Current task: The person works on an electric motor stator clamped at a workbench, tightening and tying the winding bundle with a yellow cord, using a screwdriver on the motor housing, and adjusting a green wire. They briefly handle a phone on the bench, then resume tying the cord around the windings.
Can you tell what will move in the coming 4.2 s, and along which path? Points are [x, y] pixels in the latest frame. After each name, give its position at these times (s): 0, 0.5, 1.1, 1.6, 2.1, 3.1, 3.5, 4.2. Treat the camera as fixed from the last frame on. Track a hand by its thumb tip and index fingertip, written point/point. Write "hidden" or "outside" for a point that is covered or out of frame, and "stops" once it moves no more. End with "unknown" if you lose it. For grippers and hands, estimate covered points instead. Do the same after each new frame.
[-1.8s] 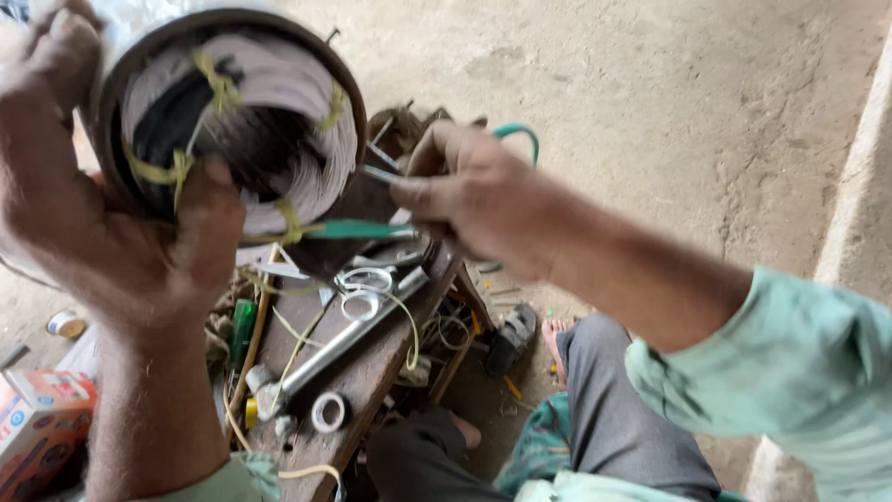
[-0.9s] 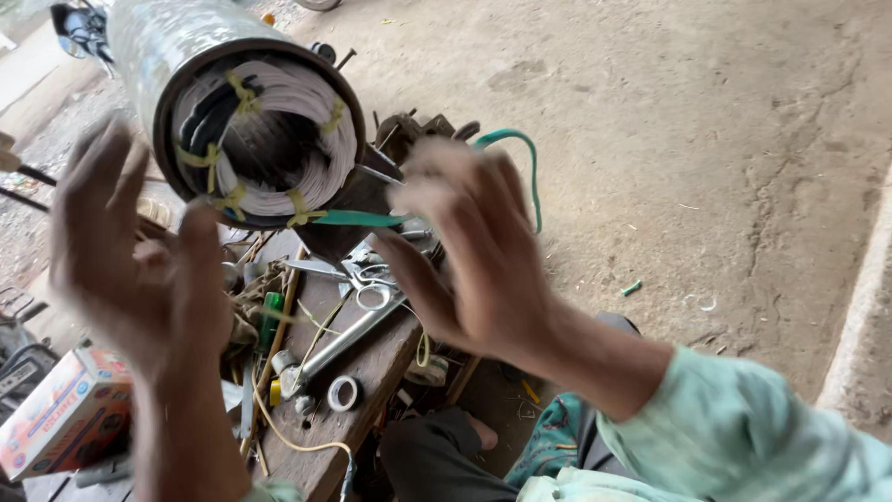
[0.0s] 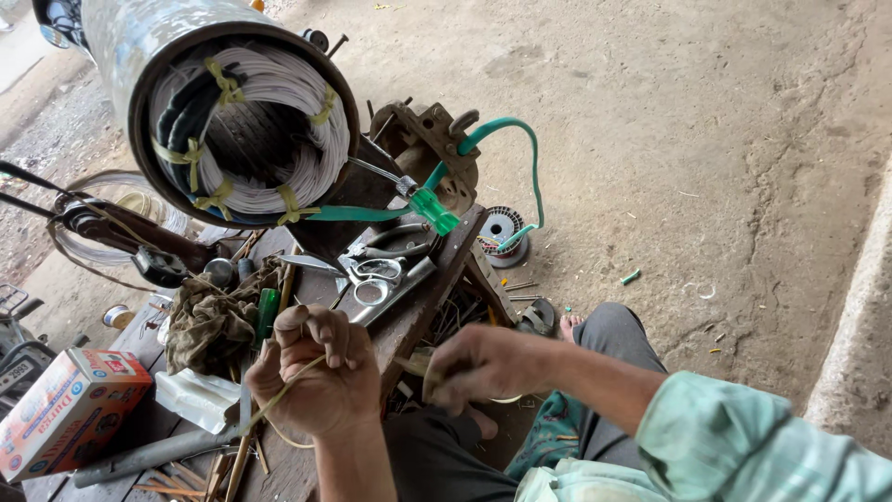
yellow binding cord: [401, 363] [496, 112] [473, 236] [407, 195] [428, 176] [385, 272] [378, 246] [383, 242]
left hand: [260, 344]/[297, 318] [379, 301]/[388, 282] [392, 216]/[392, 204] [408, 204]/[418, 197] [414, 230]/[412, 224] [388, 323]/[393, 301] [358, 306]/[364, 291] [350, 313]/[370, 306]
right hand: [441, 393]/[430, 390] [536, 130]/[552, 117] [440, 169]/[420, 164] [451, 194]/[422, 173] [452, 170]/[439, 146] [453, 238]/[453, 212] [455, 220]/[458, 208] [412, 189]/[403, 165]

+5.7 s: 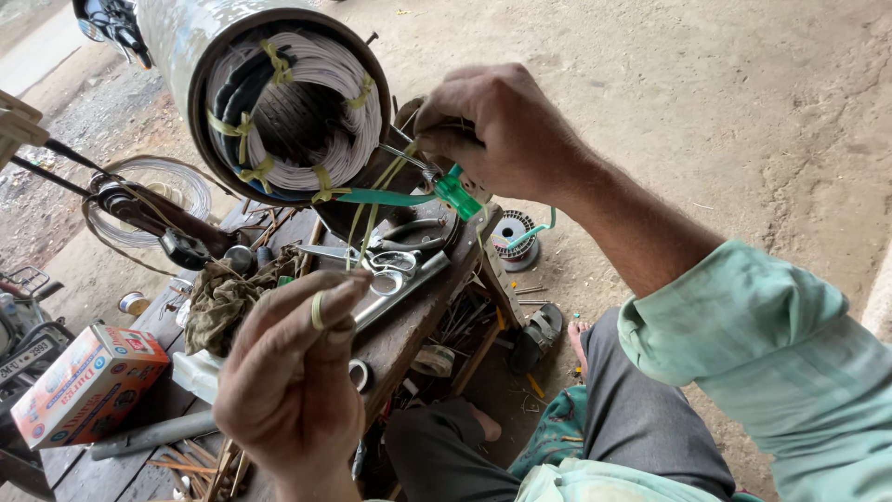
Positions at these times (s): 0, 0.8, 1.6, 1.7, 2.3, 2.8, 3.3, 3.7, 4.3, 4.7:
yellow binding cord: [365, 216] [378, 214] [360, 206] [352, 213] [355, 210] [347, 157] [374, 215] [379, 216] [337, 184] [332, 196]
left hand: [354, 304]/[341, 284] [322, 190]/[309, 173] [348, 222]/[321, 207] [354, 221]/[323, 209] [360, 217]/[346, 198] [334, 162]/[315, 171] [311, 163]/[299, 184] [315, 182]/[312, 174] [317, 200]/[329, 174] [313, 213]/[295, 191]
right hand: [422, 148]/[423, 137] [441, 154]/[419, 144] [376, 204]/[381, 173] [370, 207]/[378, 181] [357, 192]/[365, 180] [366, 135]/[372, 118] [430, 155]/[418, 138] [418, 165]/[409, 152] [372, 219]/[355, 188] [380, 235]/[365, 206]

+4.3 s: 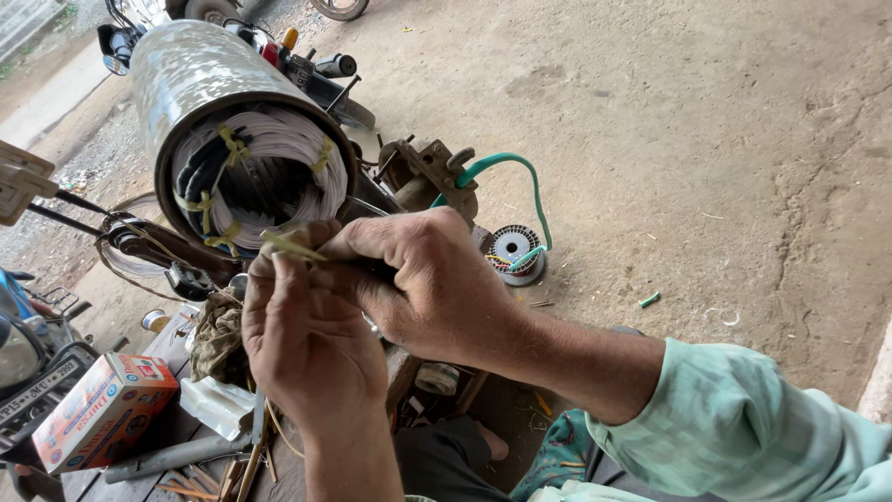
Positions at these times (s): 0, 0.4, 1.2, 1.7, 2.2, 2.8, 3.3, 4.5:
yellow binding cord: [295, 248] [307, 250] [315, 286] [391, 162] [430, 237] [429, 236] [422, 227] [370, 201]
left hand: [278, 264]/[290, 237] [276, 275]/[260, 254] [232, 313]/[244, 302] [336, 310]/[340, 296] [351, 333]/[351, 319] [355, 343]/[355, 331] [369, 343]/[371, 337] [378, 273]/[339, 238]
right hand: [329, 281]/[313, 252] [343, 291]/[327, 264] [301, 323]/[291, 301] [337, 209]/[360, 204] [336, 202]/[338, 195] [327, 208]/[317, 201] [334, 161]/[356, 193] [363, 246]/[365, 222]

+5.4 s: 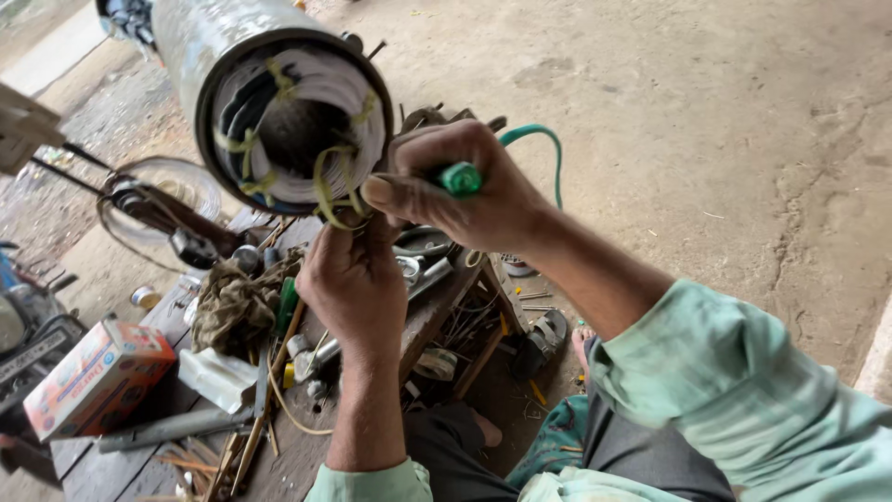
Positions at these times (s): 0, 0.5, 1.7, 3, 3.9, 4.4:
green-handled screwdriver: [457, 179] [447, 91] [503, 278] [328, 336] [315, 304] [315, 304]
yellow binding cord: [334, 188] [399, 170] [385, 184] [315, 210] stops
smartphone in blue flip case: hidden hidden hidden [212, 470] [154, 456] [153, 451]
beige phone charging cable: [293, 418] [293, 418] [293, 418] [293, 418] [269, 426] [268, 436]
left hand: [383, 206]/[373, 205] [379, 201]/[377, 211] [379, 272]/[353, 226] [239, 489]/[198, 481] [212, 481]/[189, 445] [217, 479]/[194, 441]
right hand: [364, 188]/[407, 218] [369, 117]/[438, 171] [441, 337]/[478, 309] [329, 340]/[319, 319] [285, 438]/[285, 430] [274, 445]/[278, 437]

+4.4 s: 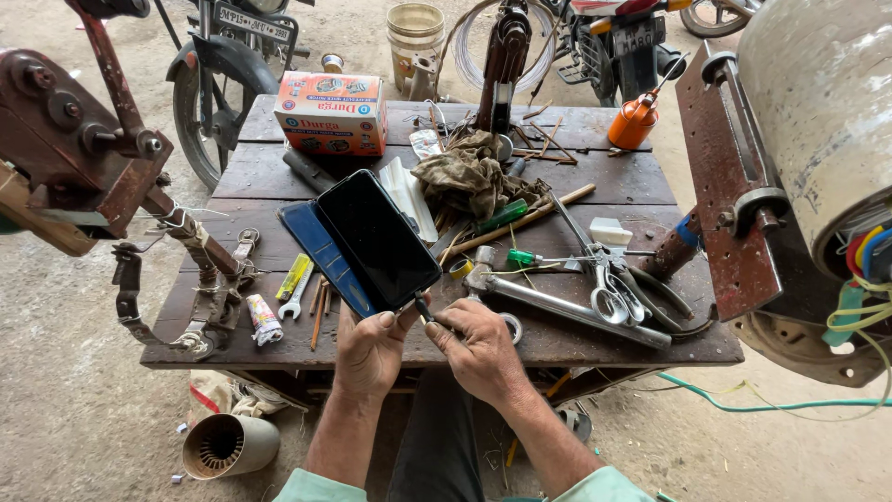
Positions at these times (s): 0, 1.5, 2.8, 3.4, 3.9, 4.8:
yellow binding cord: [860, 310] [860, 310] [860, 310] [860, 310] [860, 310] outside
smartphone in blue flip case: [371, 241] [388, 252] [385, 247] [382, 241] [359, 196] [411, 237]
beige phone charging cable: [425, 315] [434, 329] [429, 329] [427, 325] [403, 314] [403, 314]
left hand: [391, 314]/[391, 264] [398, 325]/[401, 277] [408, 336]/[393, 280] [411, 324]/[389, 265] [378, 204]/[357, 183] [749, 359]/[744, 317]
right hand: [427, 329]/[428, 324] [436, 340]/[438, 343] [435, 330]/[433, 330] [433, 321]/[432, 313] [483, 404]/[485, 373] [802, 370]/[814, 361]

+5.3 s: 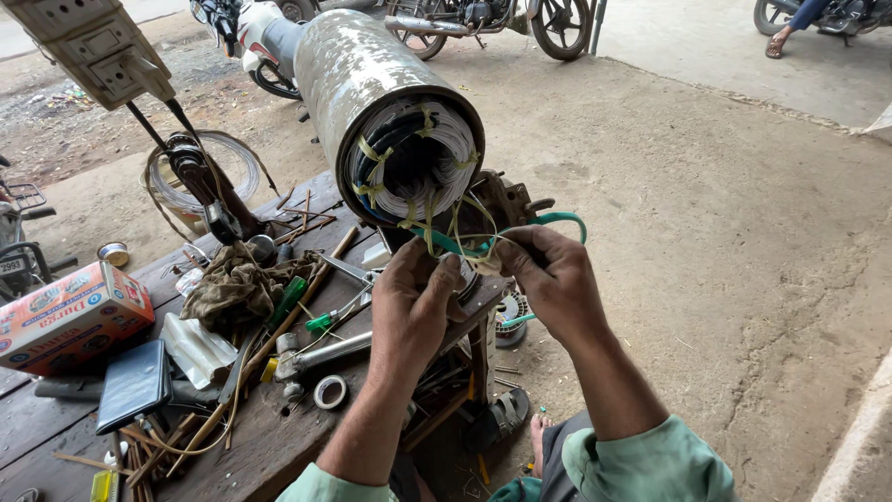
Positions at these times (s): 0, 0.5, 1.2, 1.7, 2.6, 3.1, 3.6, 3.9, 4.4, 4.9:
yellow binding cord: [471, 237] [467, 230] [455, 231] [467, 227] [488, 260] [507, 276] [521, 229] [505, 187] [477, 215] [458, 226]
left hand: [452, 262]/[434, 234] [452, 271]/[450, 236] [444, 255]/[439, 245] [464, 266]/[470, 232] [494, 235]/[519, 223] [509, 206]/[523, 180] [444, 233]/[473, 136] [448, 204]/[471, 139] [428, 190]/[376, 80] [390, 154]/[438, 70]
right hand: [499, 248]/[497, 243] [463, 242]/[465, 229] [460, 234]/[450, 225] [463, 252]/[455, 240] [514, 270]/[490, 276] [539, 213]/[515, 222] [564, 213]/[528, 245] [553, 179]/[523, 209] [553, 187]/[527, 217] [504, 210]/[479, 232]

